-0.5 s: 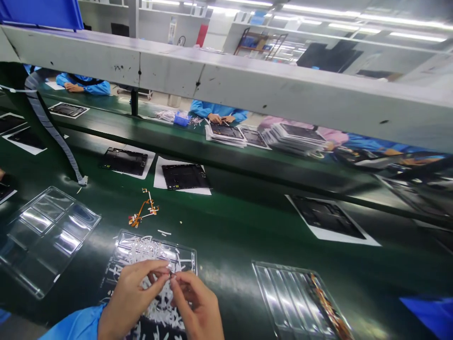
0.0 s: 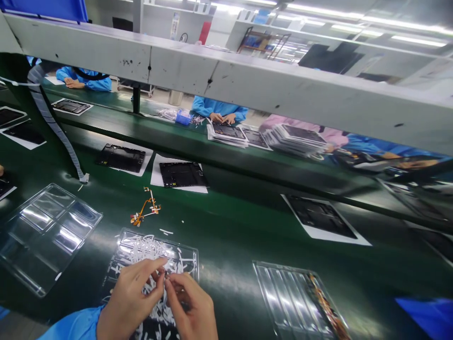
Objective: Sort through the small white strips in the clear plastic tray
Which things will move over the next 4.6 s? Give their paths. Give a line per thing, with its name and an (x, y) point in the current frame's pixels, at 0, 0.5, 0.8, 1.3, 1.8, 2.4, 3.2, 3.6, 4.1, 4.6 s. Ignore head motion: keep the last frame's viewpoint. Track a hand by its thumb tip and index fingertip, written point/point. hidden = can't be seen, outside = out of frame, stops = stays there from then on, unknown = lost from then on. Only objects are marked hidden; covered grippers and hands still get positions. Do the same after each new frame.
orange flex cable with white backing strips: (166, 275) (166, 278) (174, 280) (168, 277) (171, 284) (171, 277) (172, 288) (172, 283) (187, 288) (175, 292)
left hand: (163, 275)/(168, 260) (159, 277)/(169, 260) (154, 273)/(158, 256) (155, 274)/(163, 274) (162, 286)/(171, 282) (152, 273)/(159, 258) (154, 265)/(160, 265) (168, 285)/(175, 278) (145, 260)/(149, 261) (169, 288)/(171, 297)
right hand: (166, 282)/(160, 284) (167, 284)/(161, 287) (174, 282)/(173, 291) (172, 278)/(166, 286) (170, 279)/(163, 286) (176, 278)/(174, 290) (172, 290)/(169, 298) (171, 290)/(164, 295) (204, 294)/(193, 298) (179, 299)/(176, 258)

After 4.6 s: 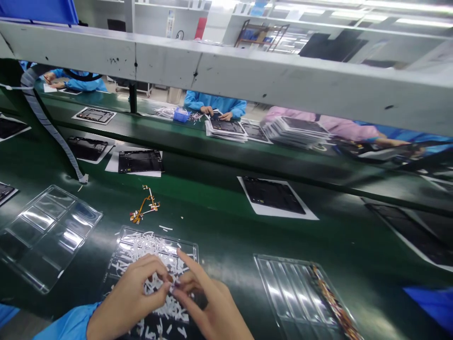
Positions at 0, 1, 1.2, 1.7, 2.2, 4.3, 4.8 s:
orange flex cable with white backing strips: (173, 284) (170, 274) (168, 272) (165, 269) (168, 270) hidden hidden
left hand: (167, 280)/(169, 289) (167, 277)/(170, 285) (166, 274)/(165, 285) (169, 270)/(167, 283) (164, 272)/(170, 286) unknown
right hand: (177, 291)/(174, 251) (180, 275)/(173, 280) (179, 277)/(172, 284) (176, 277)/(168, 273) (182, 273)/(174, 276) (148, 211)/(151, 211) (139, 208)/(144, 204)

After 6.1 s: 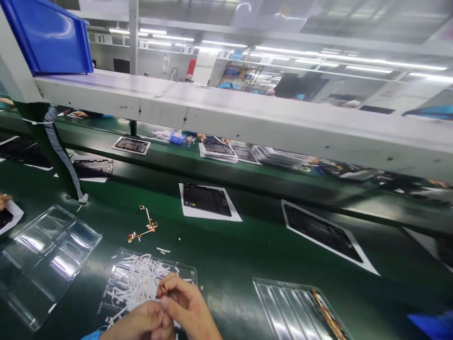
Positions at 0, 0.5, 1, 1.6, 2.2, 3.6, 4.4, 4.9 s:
orange flex cable with white backing strips: (160, 295) (170, 292) (169, 291) (160, 289) (157, 288) (157, 297) (159, 302) (160, 294)
left hand: (163, 307)/(159, 328) (168, 291)/(167, 292) (165, 291)/(167, 288) (149, 284)/(149, 278) (150, 287)/(156, 277) (150, 297)/(154, 289) (153, 299)/(150, 285) (151, 292)/(157, 295)
right hand: (164, 300)/(160, 296) (174, 298)/(174, 301) (169, 294)/(165, 297) (160, 290)/(158, 300) (157, 295)/(150, 290) (157, 301)/(152, 305) (160, 300)/(160, 314) (161, 297)/(160, 311)

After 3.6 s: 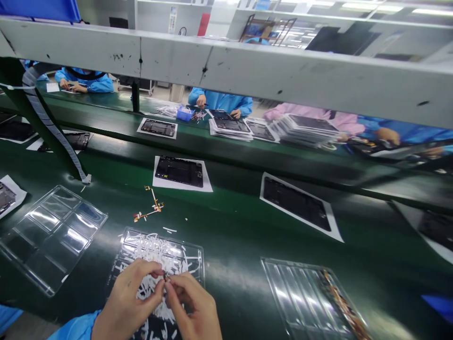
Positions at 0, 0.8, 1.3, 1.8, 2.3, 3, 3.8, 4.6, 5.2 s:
orange flex cable with white backing strips: (165, 277) (167, 282) (168, 274) (165, 279) (165, 280) (166, 279) (166, 275) (163, 288) (169, 278)
left hand: (157, 278)/(161, 271) (161, 279)/(157, 265) (159, 273)/(164, 275) (158, 274)/(164, 276) (157, 275)/(163, 281) (163, 278)/(165, 283) (159, 277)/(164, 263) (153, 287)/(162, 278) (163, 269)/(169, 274)
right hand: (165, 283)/(159, 284) (168, 282)/(168, 293) (169, 279)/(169, 290) (168, 282)/(164, 291) (168, 288)/(164, 297) (165, 281)/(165, 295) (168, 280)/(162, 283) (166, 291)/(163, 304) (167, 280)/(168, 291)

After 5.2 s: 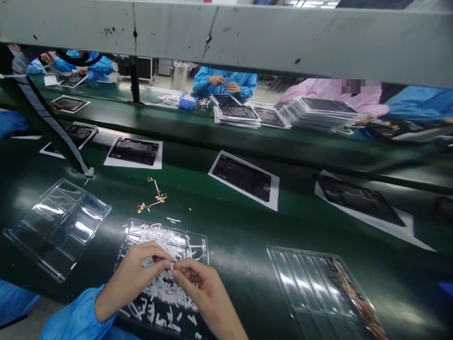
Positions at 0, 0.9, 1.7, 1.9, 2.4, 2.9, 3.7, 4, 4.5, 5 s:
orange flex cable with white backing strips: (173, 266) (174, 266) (172, 271) (171, 267) (181, 269) (172, 271) (180, 269) (180, 266) (174, 252) (174, 256)
left hand: (167, 258)/(174, 262) (168, 268)/(175, 259) (159, 260)/(167, 251) (161, 260)/(166, 267) (158, 257)/(167, 252) (160, 258)/(167, 263) (175, 269)/(179, 274) (174, 267)/(179, 272) (175, 254)/(175, 263) (172, 256)/(172, 274)
right hand: (172, 268)/(172, 278) (175, 266)/(173, 278) (179, 272)/(176, 282) (176, 275)/(173, 279) (180, 267)/(178, 276) (179, 276)/(172, 282) (186, 275)/(172, 257) (189, 268)/(182, 271) (182, 268)/(178, 277) (179, 266)/(175, 261)

